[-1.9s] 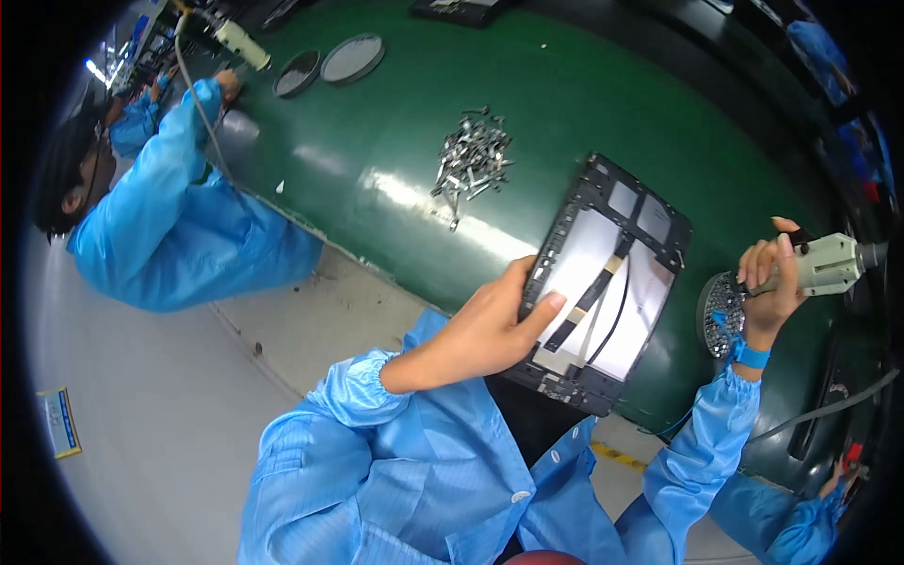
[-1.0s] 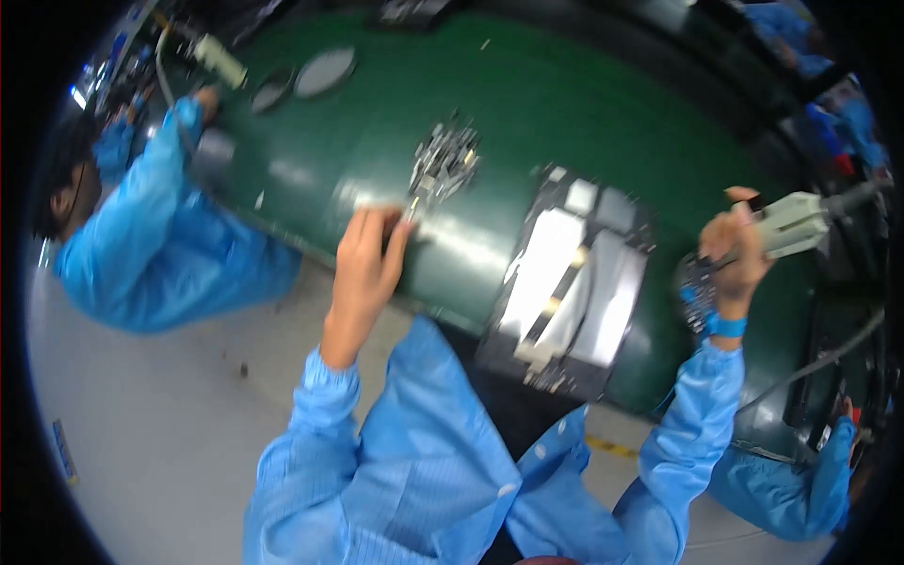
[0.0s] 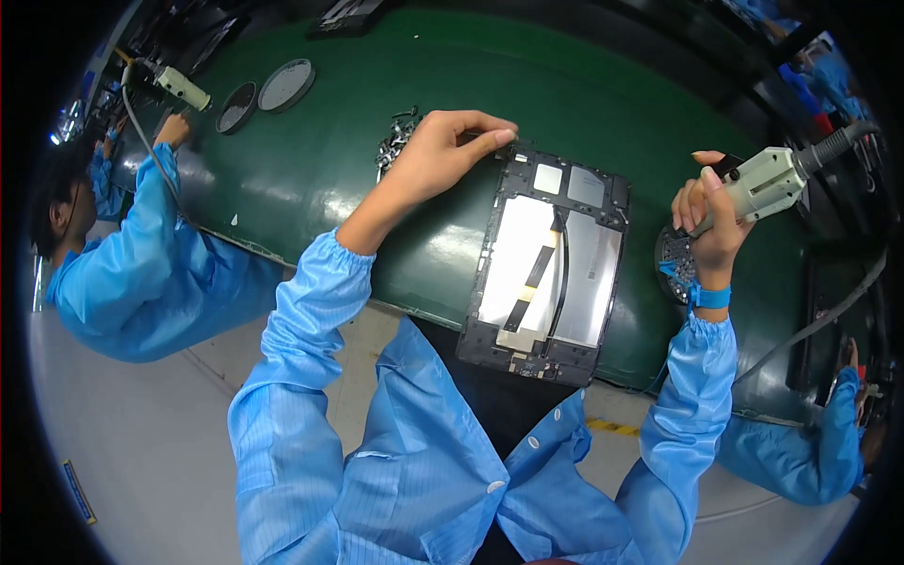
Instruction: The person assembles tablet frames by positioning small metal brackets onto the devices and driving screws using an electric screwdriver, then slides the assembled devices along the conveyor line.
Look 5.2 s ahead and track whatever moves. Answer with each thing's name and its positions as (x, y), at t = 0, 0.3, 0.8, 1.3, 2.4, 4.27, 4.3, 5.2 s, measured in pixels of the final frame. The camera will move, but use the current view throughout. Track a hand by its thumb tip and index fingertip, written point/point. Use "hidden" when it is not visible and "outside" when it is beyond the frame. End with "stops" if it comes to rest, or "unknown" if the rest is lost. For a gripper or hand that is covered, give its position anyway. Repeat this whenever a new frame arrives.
pale green electric screwdriver: (759, 186) (763, 191) (775, 201) (700, 148) (639, 114) (643, 116) (664, 118) (788, 238)
black tablet frame with silver panel: (548, 266) (548, 266) (548, 266) (548, 266) (563, 322) (566, 323) (565, 315) (570, 39)
small metal bracket: (513, 141) (528, 143) (546, 151) (545, 185) (544, 197) hidden hidden hidden
left hand: (508, 135)/(512, 130) (519, 141)/(519, 142) (526, 149)/(527, 142) (502, 171)/(505, 178) (545, 196)/(554, 197) (527, 453)/(565, 381) (527, 440)/(562, 370) (581, 79)/(573, 41)
right hand: (709, 172)/(698, 155) (712, 174)/(700, 157) (714, 184)/(708, 166) (647, 170)/(647, 145) (608, 100)/(553, 93) (554, 112)/(559, 106) (577, 111)/(580, 105) (744, 217)/(738, 202)

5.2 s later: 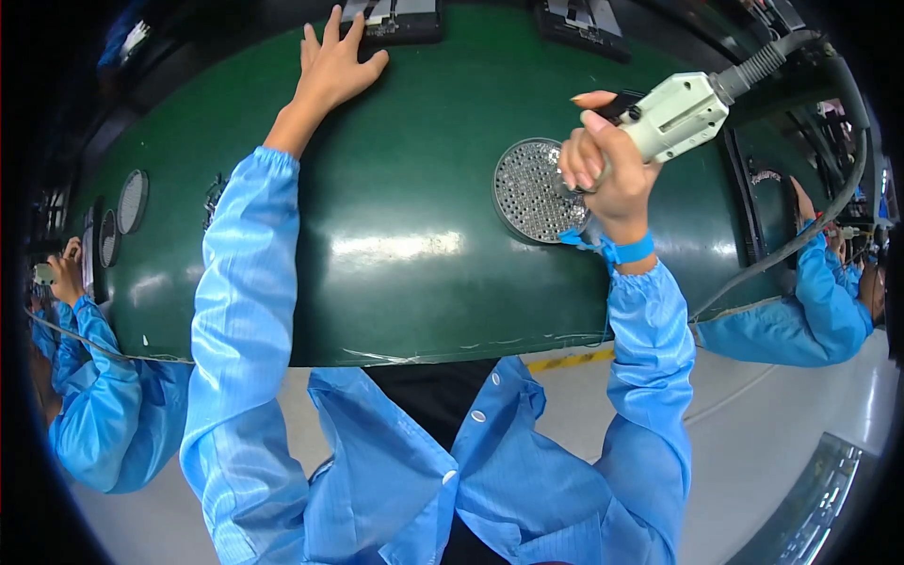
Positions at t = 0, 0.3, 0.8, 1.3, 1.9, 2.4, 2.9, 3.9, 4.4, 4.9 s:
pale green electric screwdriver: (668, 121) (648, 135) (633, 113) (630, 115) (615, 106) (642, 89) (617, 107) (662, 98) (646, 98) (652, 104)
black tablet frame with silver panel: (393, 17) (320, 31) stops
black tablet frame with silver panel: (582, 24) (582, 24) (582, 24) (582, 24) (582, 24) (582, 24) (523, 0) (409, 261) stops
small metal bracket: hidden hidden hidden hidden hidden hidden hidden hidden (253, 168) (317, 110)
left hand: (395, 55)/(378, 21) (402, 160)/(403, 140) (403, 165)/(402, 154) (397, 166)/(401, 152) (400, 164)/(398, 155) (471, 21)/(444, 6) (528, 6)/(490, 3) (330, 312)/(304, 281) (247, 164)/(237, 166) (300, 120)/(306, 105)
right hand: (599, 120)/(587, 106) (559, 136)/(543, 121) (557, 116)/(528, 99) (555, 116)/(526, 100) (531, 113)/(507, 90) (534, 99)/(531, 75) (533, 109)/(536, 84) (592, 93)/(573, 63) (574, 97)/(559, 67) (572, 102)/(558, 72)

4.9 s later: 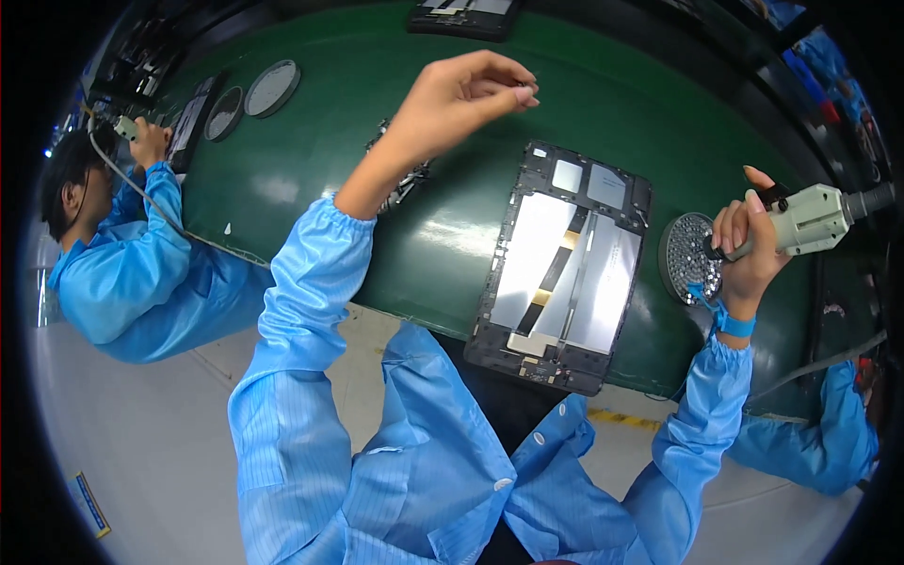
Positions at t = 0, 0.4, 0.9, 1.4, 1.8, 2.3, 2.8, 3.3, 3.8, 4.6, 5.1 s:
pale green electric screwdriver: (802, 223) (802, 221) (801, 219) (802, 216) (758, 162) (678, 130) (657, 135) (643, 119) (661, 117) (781, 164) (813, 252)
black tablet frame with silver panel: (562, 267) (562, 267) (562, 267) (562, 267) (574, 321) (569, 330) (559, 328) (554, 327) (558, 325) (588, 334) (625, 133)
small metal bracket: (534, 89) (525, 112) (546, 137) (542, 138) (561, 197) (570, 209) (568, 210) (566, 209) (573, 209) hidden hidden
left hand: (517, 90)/(520, 78) (514, 108)/(517, 102) (535, 136)/(533, 133) (537, 142)/(538, 135) (554, 196)/(552, 196) (562, 210)/(568, 212) (555, 208)/(567, 211) (556, 210)/(566, 212) (560, 208)/(571, 205) (528, 446)/(561, 391) (562, 173)/(567, 121)
right hand: (753, 196)/(745, 164) (754, 196)/(743, 162) (753, 195)/(742, 162) (751, 191)/(740, 159) (679, 142)/(655, 121) (620, 123)/(576, 104) (619, 123)/(563, 109) (594, 113)/(557, 131) (617, 112)/(604, 162) (703, 134)/(677, 119) (772, 224)/(764, 197)

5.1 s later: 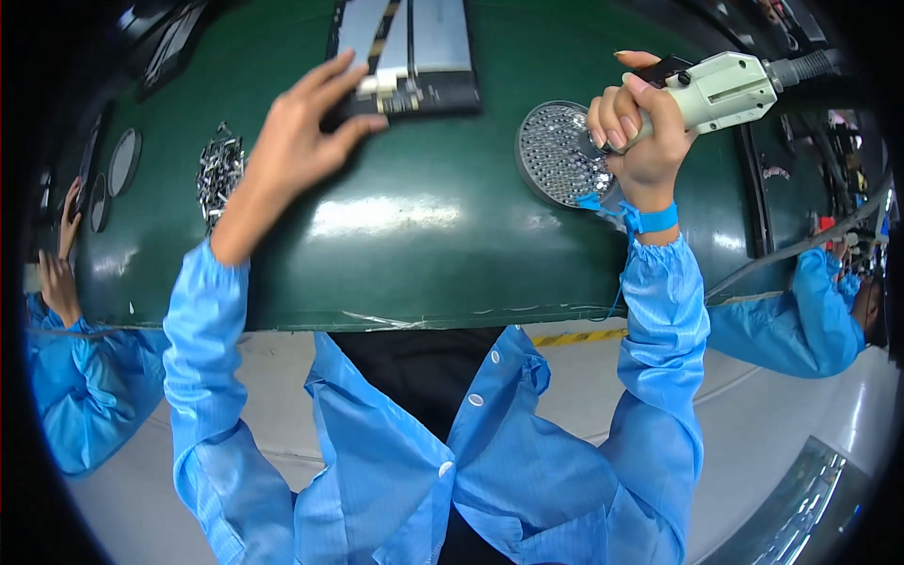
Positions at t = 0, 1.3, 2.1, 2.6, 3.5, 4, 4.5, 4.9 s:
pale green electric screwdriver: (713, 96) (691, 87) (686, 84) (675, 77) (554, 36) (477, 27) (472, 21) (480, 18)
black tablet frame with silver panel: (405, 49) hidden hidden hidden outside stops
left hand: (378, 120)/(367, 67) (409, 125)/(414, 121) (421, 133)/(416, 126) (428, 132)/(420, 127) (437, 147)/(440, 126) (425, 156)/(425, 132) stops
right hand: (643, 79)/(621, 52) (599, 83)/(569, 56) (597, 80)/(568, 57) (606, 66)/(567, 43) (437, 57)/(436, 46) (405, 62)/(412, 45) (398, 62)/(405, 45) (406, 60)/(413, 40)

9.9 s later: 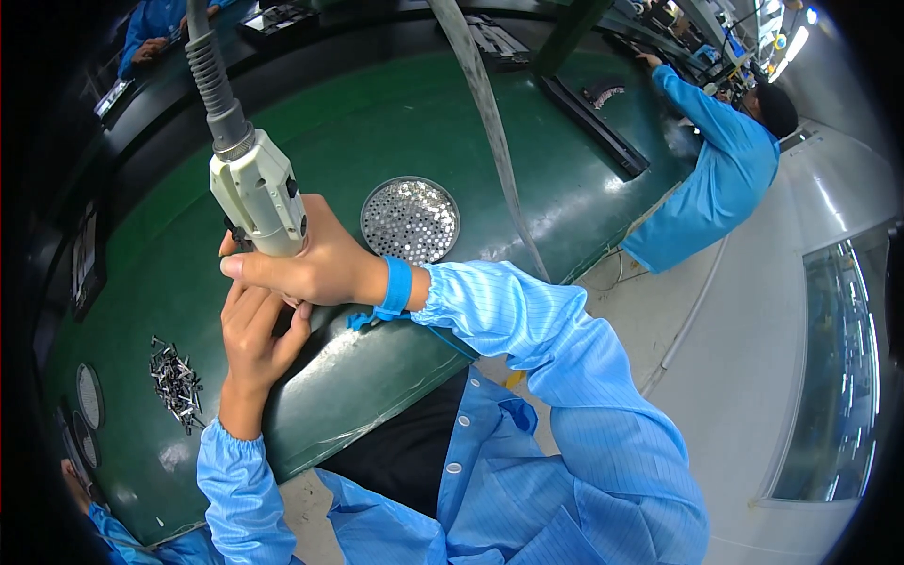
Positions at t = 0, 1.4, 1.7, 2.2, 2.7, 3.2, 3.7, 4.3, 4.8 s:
left hand: (304, 303)/(296, 296) (305, 316)/(293, 302) (304, 312)/(294, 299) (301, 308)/(293, 299) (302, 310)/(295, 300) (310, 319)/(292, 301) (306, 315)/(293, 299) (315, 327)/(294, 304) (309, 320)/(296, 303)

